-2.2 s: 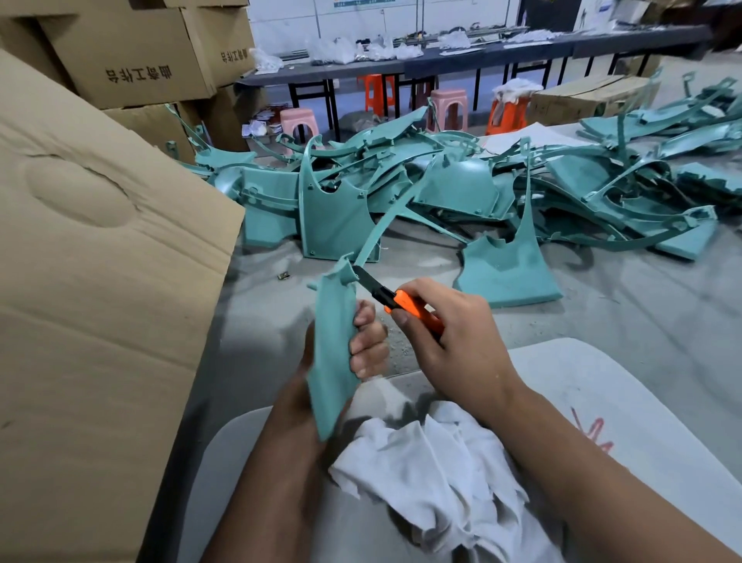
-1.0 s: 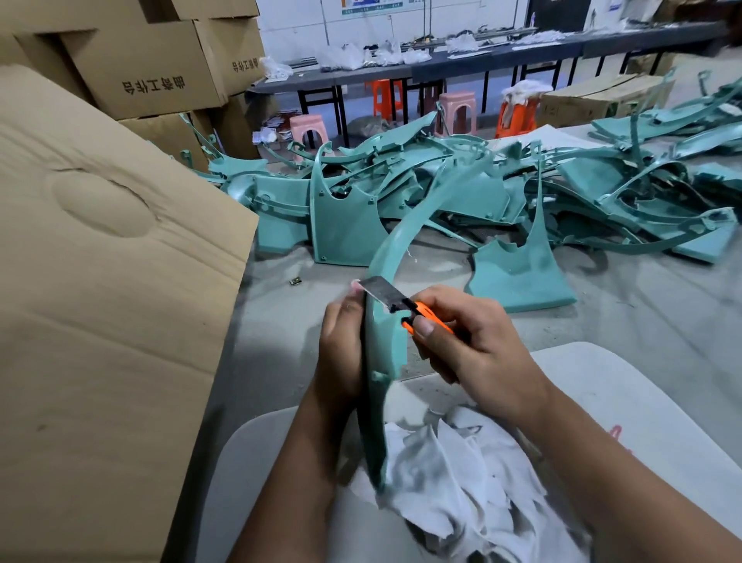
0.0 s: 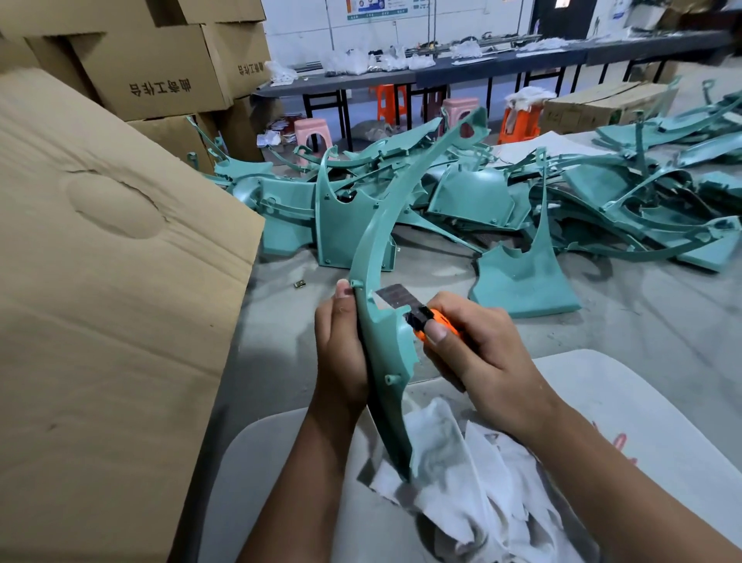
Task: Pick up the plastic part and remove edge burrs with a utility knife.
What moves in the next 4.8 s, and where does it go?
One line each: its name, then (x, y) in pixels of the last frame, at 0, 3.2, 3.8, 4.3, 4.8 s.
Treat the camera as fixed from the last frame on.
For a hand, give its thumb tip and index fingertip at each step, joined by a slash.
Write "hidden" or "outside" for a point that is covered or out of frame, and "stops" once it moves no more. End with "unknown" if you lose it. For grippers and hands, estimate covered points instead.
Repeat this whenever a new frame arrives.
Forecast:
teal plastic part: (385, 337) (378, 330) (370, 330) (359, 337) (372, 340)
orange utility knife: (441, 325) (438, 318) (455, 300) (441, 324) (455, 314)
left hand: (342, 281)/(375, 304) (378, 316)/(390, 327) (329, 292)/(353, 321) (312, 291)/(333, 317) (318, 291)/(333, 318)
right hand: (424, 317)/(431, 344) (427, 303)/(436, 329) (441, 295)/(447, 309) (424, 320)/(437, 337) (437, 306)/(454, 324)

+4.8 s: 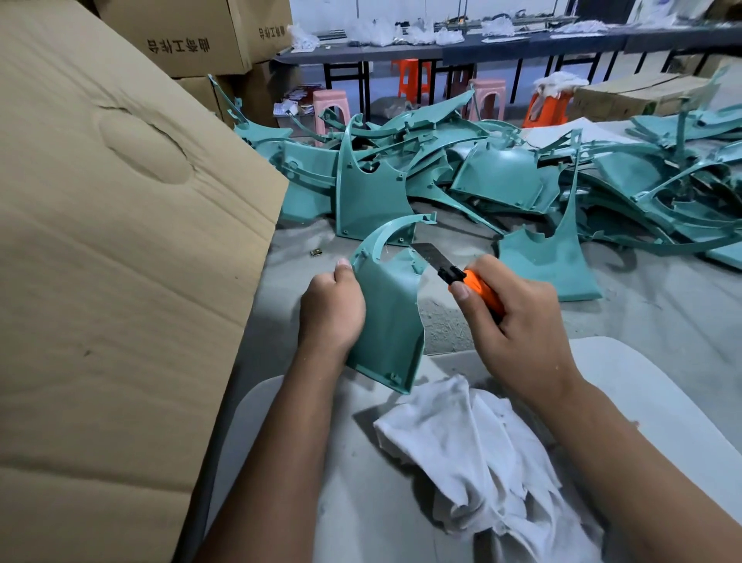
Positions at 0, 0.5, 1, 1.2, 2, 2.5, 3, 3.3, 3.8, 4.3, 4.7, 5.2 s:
teal plastic part: (387, 311) (373, 302) (368, 305) (360, 297) (355, 278) (375, 292) (370, 290) (363, 289) (361, 291) (379, 232) (403, 218) (408, 236)
orange utility knife: (479, 289) (453, 310) (455, 309) (467, 328) (430, 321) (452, 299) (457, 321) (475, 302) (446, 315) (492, 283) (469, 297) (529, 265)
left hand: (337, 258)/(349, 287) (324, 260)/(336, 285) (306, 249)/(318, 274) (293, 254)/(305, 276) (323, 268)/(349, 278) (350, 270)/(366, 290) (348, 276)/(366, 293) (332, 272)/(355, 291) (322, 274)/(341, 291) (345, 257)/(354, 241) (386, 251)/(377, 229) (378, 254)/(366, 233)
right hand: (461, 278)/(476, 299) (430, 301)/(446, 320) (429, 305)/(444, 316) (435, 324)/(459, 343) (404, 316)/(414, 328) (427, 294)/(438, 314) (431, 310)/(442, 327) (450, 292)/(459, 309) (422, 308)/(439, 326) (478, 274)/(476, 285) (448, 294)/(462, 304) (516, 253)/(526, 287)

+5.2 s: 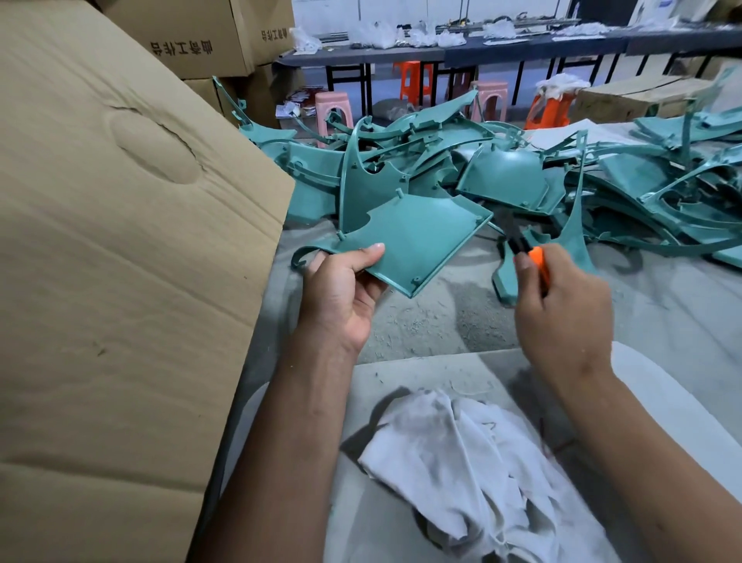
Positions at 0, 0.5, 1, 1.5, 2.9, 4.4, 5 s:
teal plastic part: (415, 236) (404, 242) (396, 245) (390, 257) (438, 242) (421, 291) (402, 281)
orange utility knife: (537, 265) (517, 276) (470, 298) (499, 286) (525, 285) (586, 250) (517, 280)
left hand: (385, 254)/(373, 234) (380, 260)/(360, 232) (373, 265)/(355, 236) (366, 271)/(351, 237) (433, 255)/(434, 242) (400, 311)/(417, 290) (358, 289)/(383, 274)
right hand: (524, 253)/(534, 287) (504, 269)/(519, 292) (450, 297)/(475, 315) (478, 282)/(495, 307) (488, 261)/(504, 292) (571, 237)/(587, 281) (496, 274)/(521, 305)

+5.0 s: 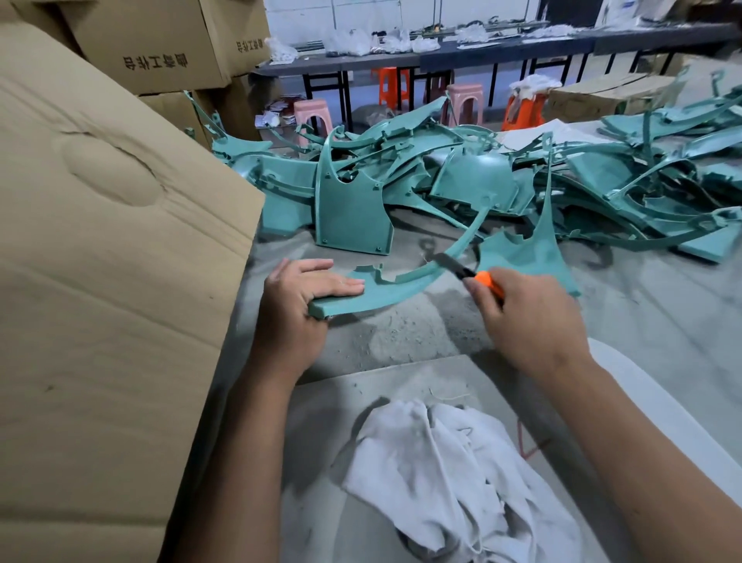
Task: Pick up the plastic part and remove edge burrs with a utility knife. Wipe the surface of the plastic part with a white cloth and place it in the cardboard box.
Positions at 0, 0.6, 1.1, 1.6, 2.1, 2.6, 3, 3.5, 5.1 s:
teal plastic part: (377, 290) (365, 303) (360, 278) (325, 272) (323, 273) (385, 236) (364, 250) (378, 245) (412, 285)
orange utility knife: (489, 283) (517, 293) (491, 276) (475, 317) (496, 325) stops
white cloth: (458, 483) (458, 483) (458, 483) (458, 483) (432, 449) (426, 315) (519, 264) (437, 308) (499, 279)
left hand: (334, 301)/(357, 284) (331, 299)/(346, 301) (324, 298)/(337, 301) (306, 295)/(311, 263) (312, 283)/(317, 260) (388, 273)/(398, 256) (358, 269)/(347, 238) (391, 273)/(381, 256) (397, 304)/(403, 277)
right hand: (468, 278)/(494, 308) (518, 295)/(518, 291) (472, 272)/(475, 262) (431, 321)/(436, 282) (407, 397)/(396, 380) (426, 292)/(438, 307) (525, 254)/(514, 250) (432, 302)/(450, 317) (493, 255)/(473, 293)

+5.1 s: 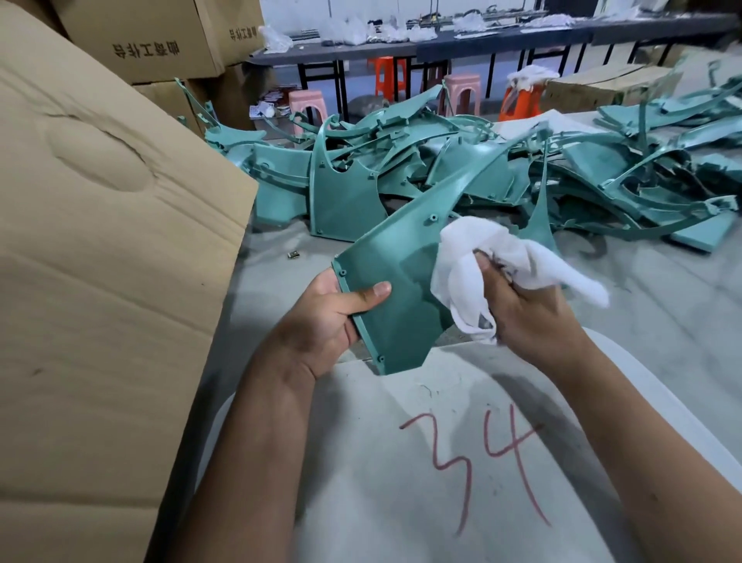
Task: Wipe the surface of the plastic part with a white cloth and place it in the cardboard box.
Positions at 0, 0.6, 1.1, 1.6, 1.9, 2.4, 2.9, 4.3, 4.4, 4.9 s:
teal plastic part: (406, 273) (426, 329) (440, 318) (447, 296) (410, 257) (354, 266) (350, 291) (381, 226) (382, 250) (397, 274)
white cloth: (493, 267) (483, 255) (511, 229) (545, 229) (569, 230) (515, 242) (549, 213) (447, 264) (465, 262) (493, 238)
left hand: (390, 292)/(397, 266) (422, 317)/(425, 285) (424, 315)/(435, 316) (465, 316)/(462, 257) (411, 279)/(411, 275) (353, 280)/(345, 258) (334, 295)/(341, 278) (354, 250)/(381, 242) (337, 242)/(355, 250) (392, 265)/(377, 262)
right hand: (486, 243)/(467, 281) (474, 252)/(460, 270) (484, 235)/(477, 243) (516, 250)/(523, 259) (561, 226)/(556, 235) (522, 233)/(527, 257) (564, 201)/(527, 232) (432, 266)/(424, 264) (449, 264)/(442, 260) (495, 230)/(465, 232)

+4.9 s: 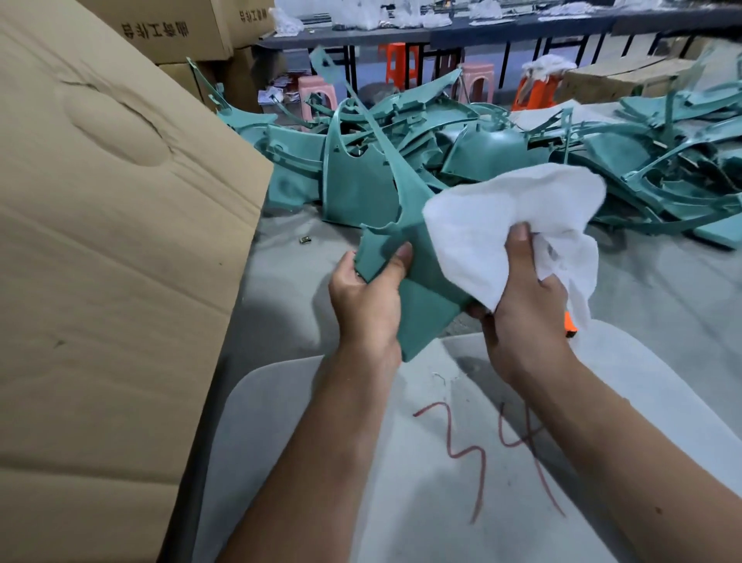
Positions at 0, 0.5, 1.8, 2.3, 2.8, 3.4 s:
teal plastic part: (415, 261) (378, 228) (462, 203) (426, 235) (417, 216) (393, 229)
white cloth: (516, 226) (431, 295) (536, 233) (551, 234) (414, 294) (437, 269)
left hand: (410, 252)/(394, 249) (346, 263)/(360, 249) (442, 308)/(453, 226) (401, 260)/(407, 235) (365, 231)/(435, 243) (344, 222)/(395, 232)
right hand: (520, 217)/(488, 219) (392, 310)/(388, 313) (513, 221)/(494, 226) (537, 235)/(548, 212) (400, 307)/(378, 247) (450, 270)/(434, 263)

